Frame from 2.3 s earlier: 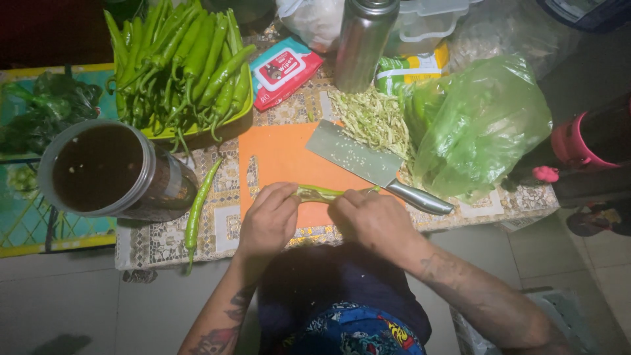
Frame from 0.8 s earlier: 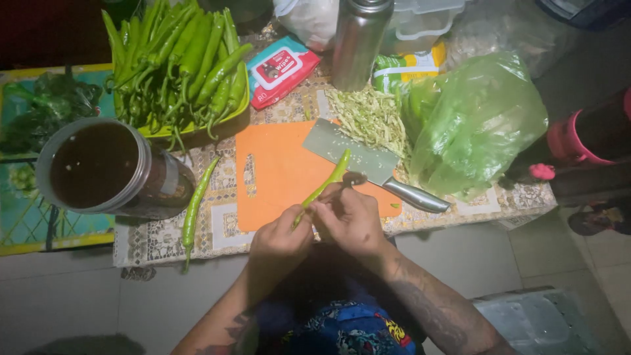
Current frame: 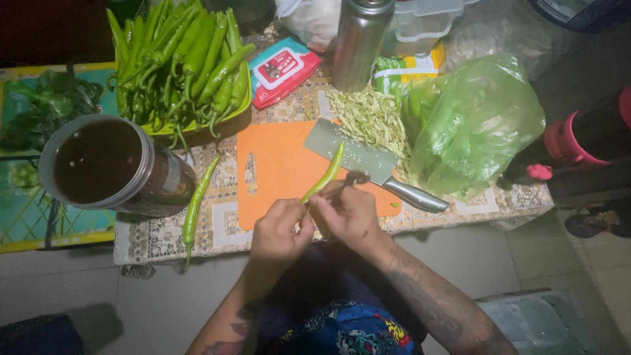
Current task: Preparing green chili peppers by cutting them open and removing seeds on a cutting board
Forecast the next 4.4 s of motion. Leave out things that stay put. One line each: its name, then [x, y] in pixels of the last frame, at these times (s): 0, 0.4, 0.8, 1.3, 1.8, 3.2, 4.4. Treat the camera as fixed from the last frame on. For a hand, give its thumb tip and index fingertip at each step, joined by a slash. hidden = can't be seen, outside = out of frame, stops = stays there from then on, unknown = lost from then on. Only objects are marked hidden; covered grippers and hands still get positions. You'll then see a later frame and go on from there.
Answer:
metal spoon: [346, 183] [364, 175] [359, 174] [371, 178] [381, 177] [366, 156] [385, 145]
left hand: [307, 214]/[307, 216] [310, 217]/[304, 209] [312, 213]/[304, 213] [309, 213]/[302, 220] [313, 216]/[302, 220] [323, 214]/[315, 204] [316, 202]/[315, 202]
right hand: [313, 198]/[319, 196] [332, 181]/[339, 179] [332, 185]/[335, 186] [340, 183]/[346, 184] [343, 178]/[350, 181] [332, 169]/[342, 169] [339, 154]/[348, 155]

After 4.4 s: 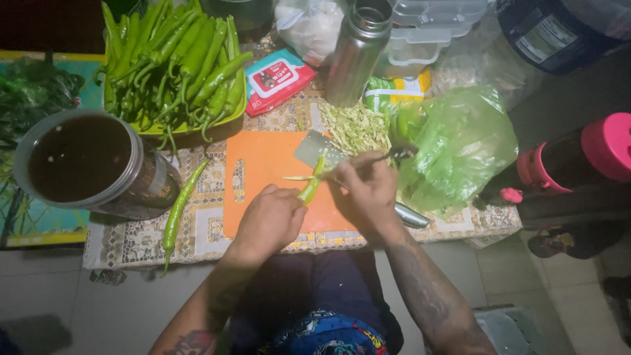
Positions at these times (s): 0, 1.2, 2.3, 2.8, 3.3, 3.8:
green chili pepper: [312, 185] [308, 183] [308, 176] [308, 179] [310, 180] [270, 198]
metal spoon: [377, 160] [381, 153] [352, 155] [348, 129] [358, 105] [321, 176]
left hand: [304, 212]/[303, 212] [302, 209]/[308, 193] [300, 211]/[297, 204] [300, 211]/[296, 201] [295, 216]/[296, 209] [265, 229]/[271, 222]
right hand: [332, 165]/[341, 167] [340, 150]/[347, 154] [317, 174]/[327, 170] [317, 156]/[324, 153] [331, 126]/[337, 120] [327, 201]/[325, 192]

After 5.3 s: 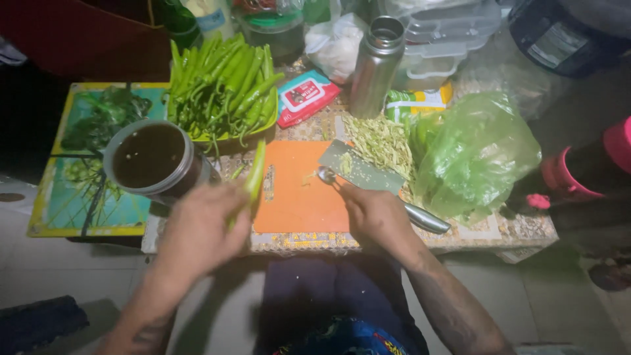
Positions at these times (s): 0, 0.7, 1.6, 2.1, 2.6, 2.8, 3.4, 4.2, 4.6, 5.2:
green chili pepper: [255, 176] [283, 200] [243, 121] [220, 76] [220, 76] [220, 76] [220, 76] [220, 76] [220, 76] hidden
green chili pepper: [237, 173] [237, 173] [237, 173] [237, 173] [292, 191] [314, 197] [307, 200] [291, 196] [299, 185] [293, 178]
metal spoon: [334, 183] [351, 192] [383, 178] [390, 180] [397, 181] [387, 184] [355, 196] [348, 196] [329, 209] hidden
steel cleaver: [375, 177] [375, 177] [351, 185] [375, 171] [371, 192] [367, 197] [352, 203] [337, 207] [321, 215] [317, 220]
left hand: [248, 213]/[251, 202] [276, 229]/[276, 223] [232, 72]/[223, 67] [243, 199]/[231, 200] [275, 230]/[284, 211] [293, 235]/[307, 218] [291, 232]/[304, 223] [290, 215]/[291, 197] [289, 213]/[289, 209] [287, 210]/[289, 215]
right hand: [351, 203]/[340, 188] [367, 215]/[364, 199] [378, 215]/[378, 194] [386, 203]/[390, 184] [396, 226]/[400, 197] [391, 240]/[392, 209] [380, 245]/[375, 211] [367, 256]/[357, 217] [343, 261]/[350, 216] [339, 268]/[337, 233]

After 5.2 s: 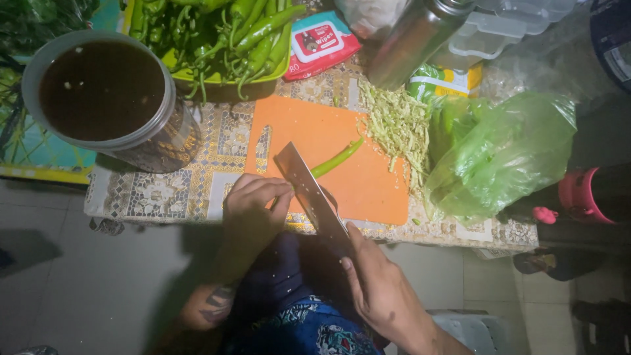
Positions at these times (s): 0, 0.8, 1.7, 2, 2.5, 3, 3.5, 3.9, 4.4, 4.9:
green chili pepper: [327, 165] [315, 180] [303, 212] [304, 211] [312, 208] [318, 207] [331, 209] [340, 208] [350, 203] [367, 205]
metal spoon: hidden hidden [377, 207] [374, 201] [370, 192] [376, 196] [383, 197] [386, 196] [398, 199] [415, 207]
steel cleaver: [317, 201] [374, 220] [360, 205] [358, 203] [358, 199] [363, 199] [375, 200] [374, 199] [383, 200] [400, 206]
left hand: [287, 187]/[289, 194] [287, 192]/[298, 180] [299, 197]/[307, 188] [301, 196]/[308, 189] [309, 198]/[311, 188] [308, 198]/[312, 190] [319, 203]/[321, 194] [321, 202]/[324, 190] [327, 196]/[329, 189] [335, 202]/[340, 196]
right hand: [345, 264]/[347, 224] [406, 275]/[403, 256] [418, 225]/[417, 221] [416, 219]/[418, 212] [405, 206]/[411, 209] [417, 215]/[419, 208] [421, 207]/[428, 207] [420, 203]/[425, 207] [439, 212]/[439, 208] [453, 220]/[458, 220]

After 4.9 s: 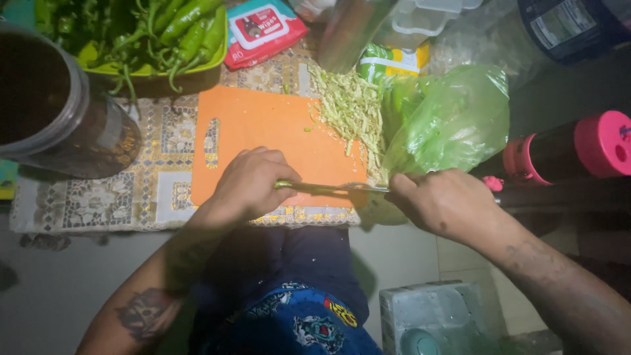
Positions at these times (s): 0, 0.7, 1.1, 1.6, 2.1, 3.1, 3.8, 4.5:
green chili pepper: [308, 188] [314, 187] [318, 184] [318, 183] [315, 182] [275, 166] [238, 185] [267, 176]
metal spoon: [369, 187] [385, 187] [391, 188] [393, 187] [401, 189] hidden [301, 156] [267, 182]
steel cleaver: [355, 188] [364, 187] [371, 188] [374, 188] [379, 188] [328, 139] stops
left hand: [293, 191]/[297, 184] [294, 189]/[311, 181] [317, 189]/[327, 183] [315, 188]/[326, 182] [314, 190]/[326, 182] [257, 186]/[257, 174] [190, 191]/[203, 198] [226, 188]/[240, 190]
right hand: [405, 197]/[410, 196] [414, 195]/[419, 192] [422, 200]/[426, 194] [424, 199]/[426, 192] [429, 199]/[433, 192] [333, 172]/[360, 164] [316, 170]/[308, 159] [294, 195]/[285, 184]

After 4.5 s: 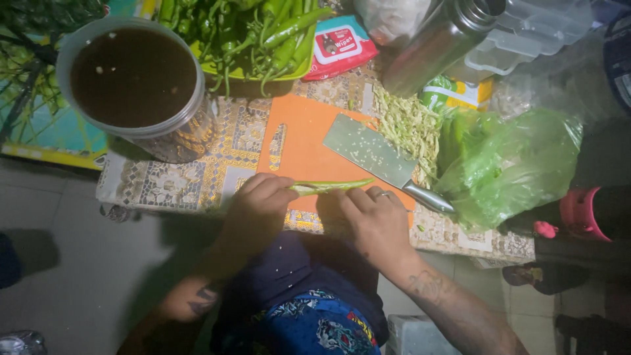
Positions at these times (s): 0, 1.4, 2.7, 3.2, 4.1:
green chili pepper: [325, 186] [327, 179] [326, 192] [327, 195] [347, 186]
metal spoon: [323, 192] [324, 182] [344, 191] [344, 188] [344, 184]
left hand: [285, 192]/[298, 196] [283, 186]/[295, 190] [304, 196]/[306, 200] [304, 201]/[307, 206] [311, 197]/[311, 195]
right hand: [348, 209]/[340, 197] [351, 202]/[343, 191] [364, 203]/[355, 199] [360, 213]/[358, 204] [372, 209]/[368, 193]

